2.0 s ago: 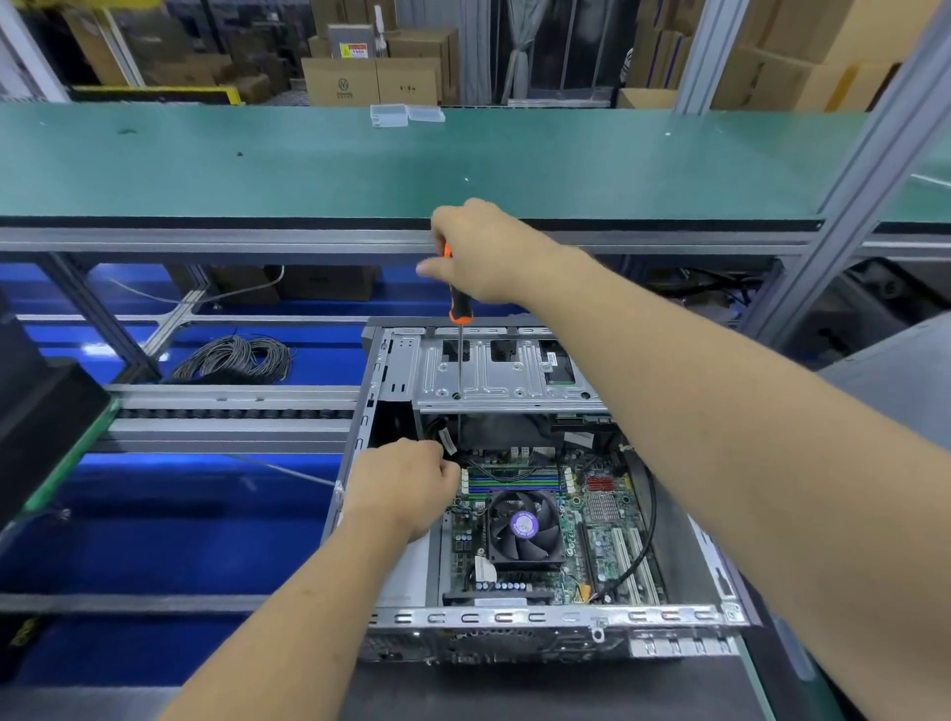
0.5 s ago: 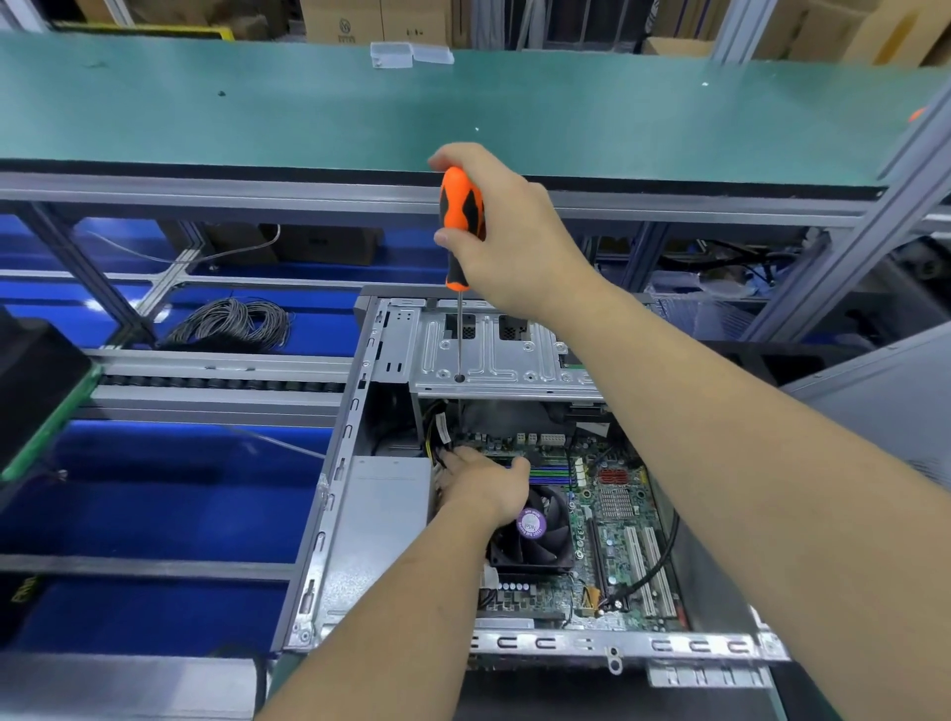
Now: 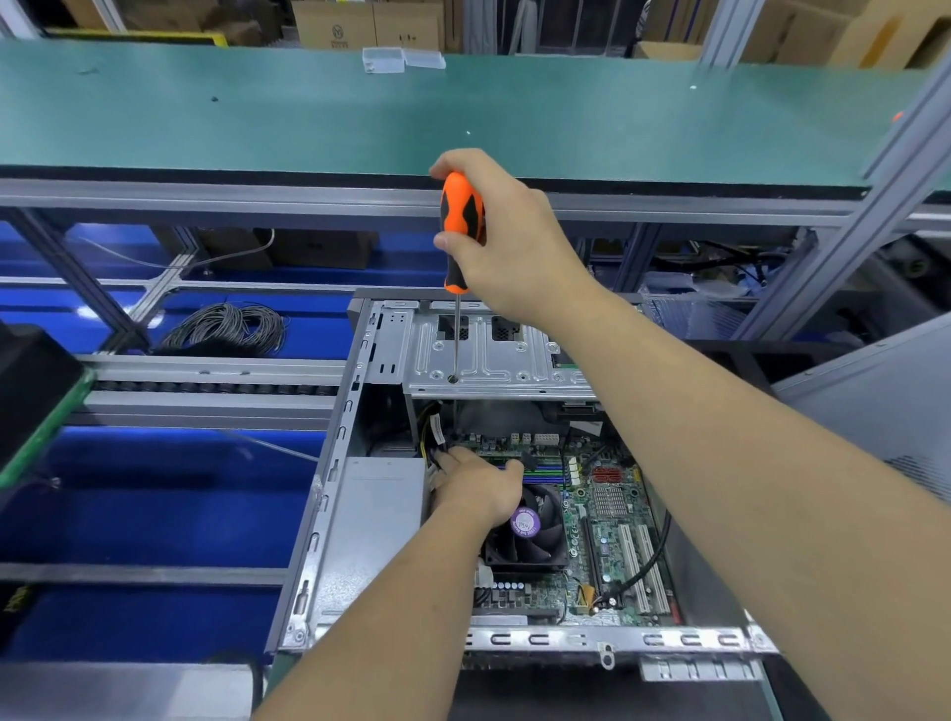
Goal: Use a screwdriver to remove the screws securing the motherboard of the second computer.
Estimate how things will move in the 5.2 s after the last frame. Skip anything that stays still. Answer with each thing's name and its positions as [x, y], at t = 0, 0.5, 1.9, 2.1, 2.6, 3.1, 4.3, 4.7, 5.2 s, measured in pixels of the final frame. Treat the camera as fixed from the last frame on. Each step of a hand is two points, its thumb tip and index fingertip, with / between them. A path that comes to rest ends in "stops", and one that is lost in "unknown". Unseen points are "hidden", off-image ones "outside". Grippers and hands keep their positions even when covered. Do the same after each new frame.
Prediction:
left hand: [508, 462]/[448, 448] [509, 463]/[449, 449] [508, 466]/[447, 447] [509, 465]/[447, 446] [509, 465]/[447, 446] [510, 466]/[449, 448] [486, 434]/[467, 444] [471, 414]/[479, 403] [463, 388]/[465, 368]
right hand: [443, 237]/[434, 176] [445, 235]/[441, 178] [419, 261]/[427, 224] [424, 254]/[435, 217] stops

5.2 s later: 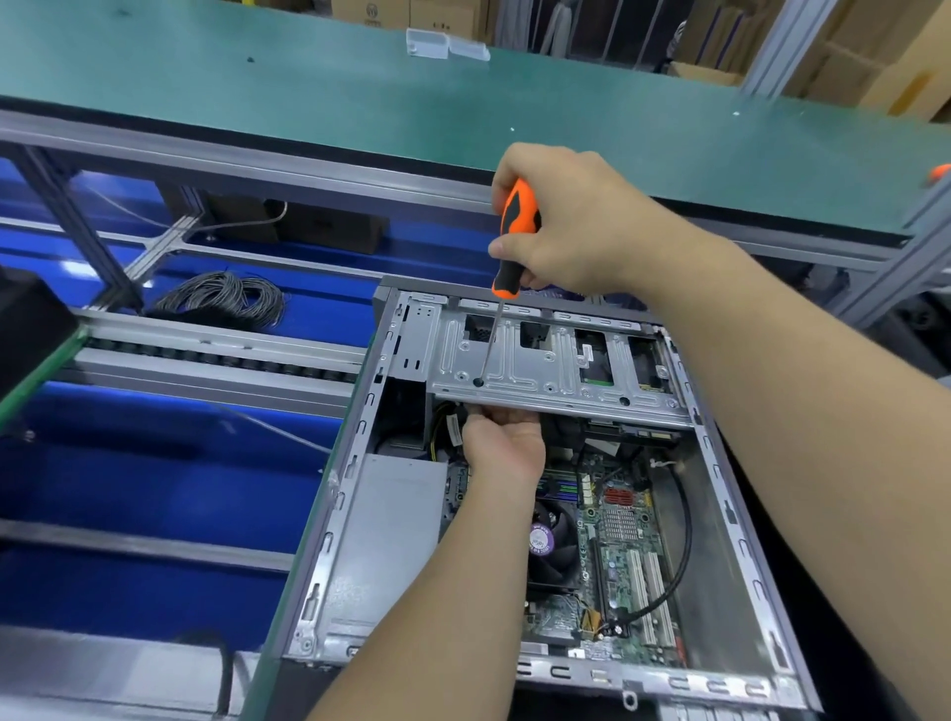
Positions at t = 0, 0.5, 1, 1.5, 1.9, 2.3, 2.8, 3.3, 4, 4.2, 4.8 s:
left hand: [484, 392]/[489, 371] [486, 425]/[499, 412] [472, 429]/[458, 453] [440, 429]/[433, 405] [450, 425]/[444, 445] [453, 417]/[441, 452] [456, 415]/[454, 448] [459, 415]/[444, 435] [458, 415]/[439, 447] stops
right hand: [485, 245]/[495, 212] [491, 247]/[505, 213] [495, 260]/[514, 225] [478, 254]/[494, 220] [478, 246]/[489, 214] [479, 244]/[494, 210] [484, 244]/[496, 210] [480, 244]/[496, 211] [484, 241]/[499, 210] [473, 242]/[487, 211] [482, 243]/[499, 211]

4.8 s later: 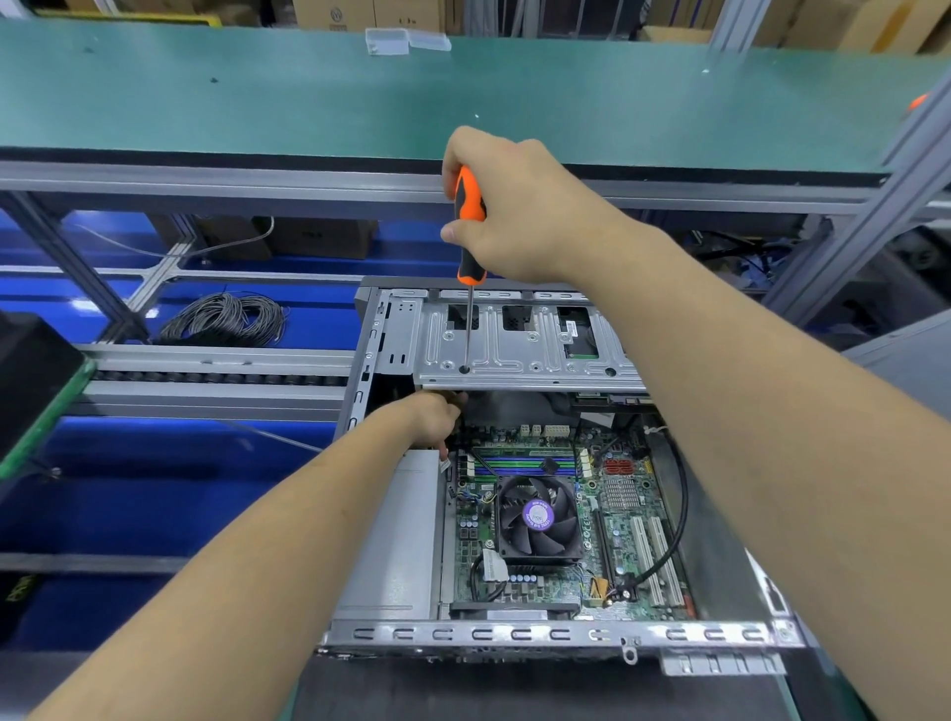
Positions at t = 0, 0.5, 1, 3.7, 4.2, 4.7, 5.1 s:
left hand: [450, 407]/[437, 438] [449, 409]/[443, 440] [451, 405]/[449, 440] [452, 408]/[449, 422] [444, 403]/[452, 428] [446, 408]/[446, 424] [450, 403]/[454, 438]
right hand: [441, 231]/[454, 198] [427, 224]/[453, 207] [430, 215]/[458, 200] stops

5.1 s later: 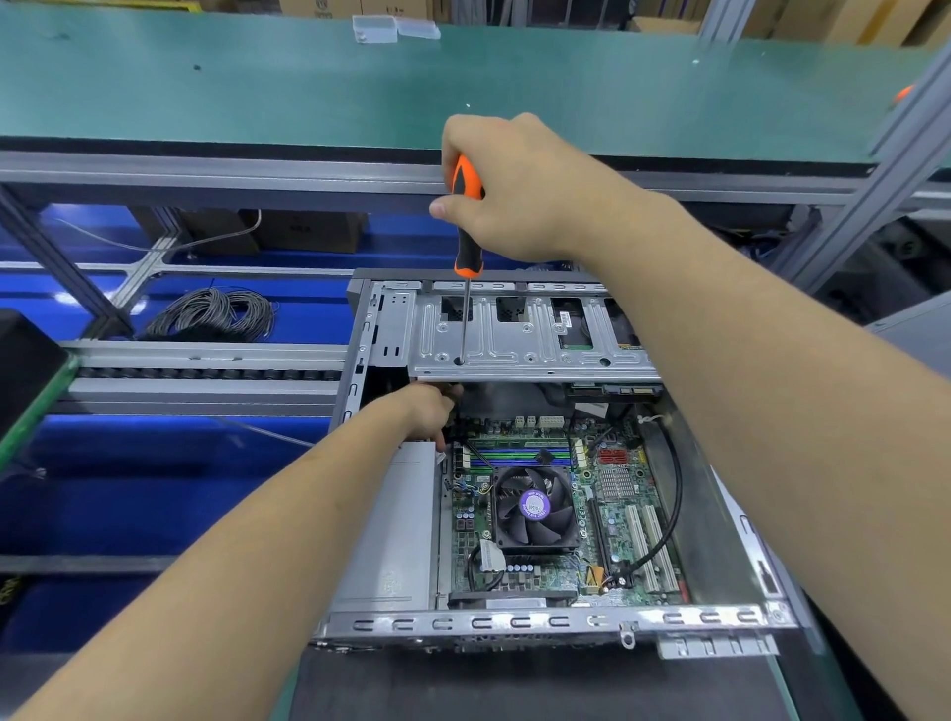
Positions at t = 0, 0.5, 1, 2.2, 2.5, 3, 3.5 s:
right hand: [427, 203]/[450, 186] [430, 204]/[452, 187] [424, 211]/[442, 193] [415, 197]/[460, 183] [423, 248]/[437, 228] [434, 215]/[456, 195] [429, 210]/[448, 193]

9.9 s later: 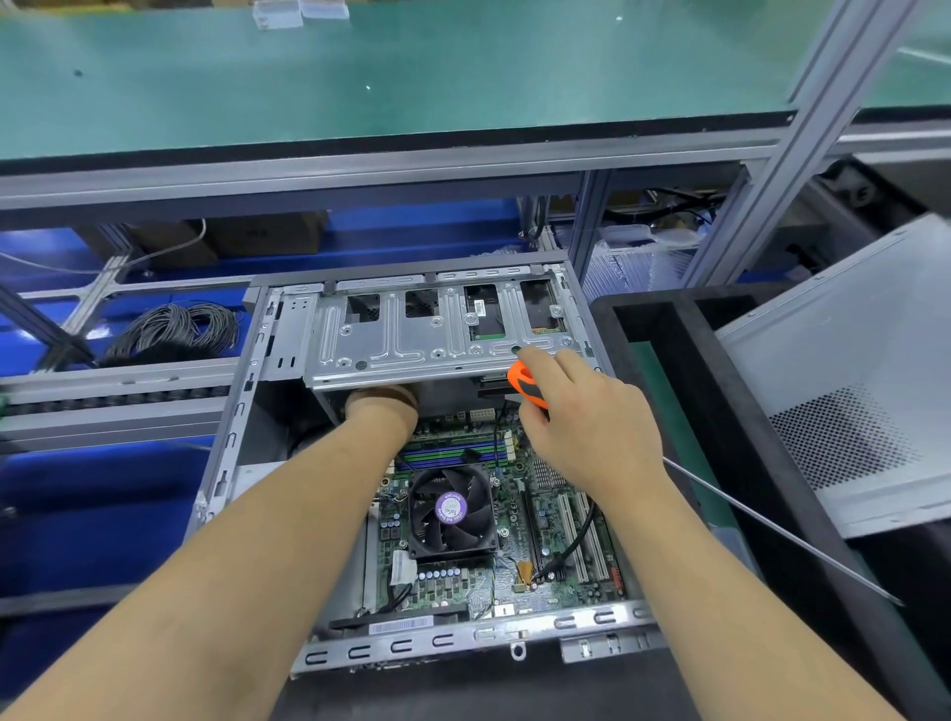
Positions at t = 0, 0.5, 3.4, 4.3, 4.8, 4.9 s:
left hand: [386, 414]/[391, 395] [382, 420]/[391, 399] [393, 408]/[392, 387] [382, 415]/[395, 390] [386, 427]/[398, 409] [389, 437]/[401, 427]

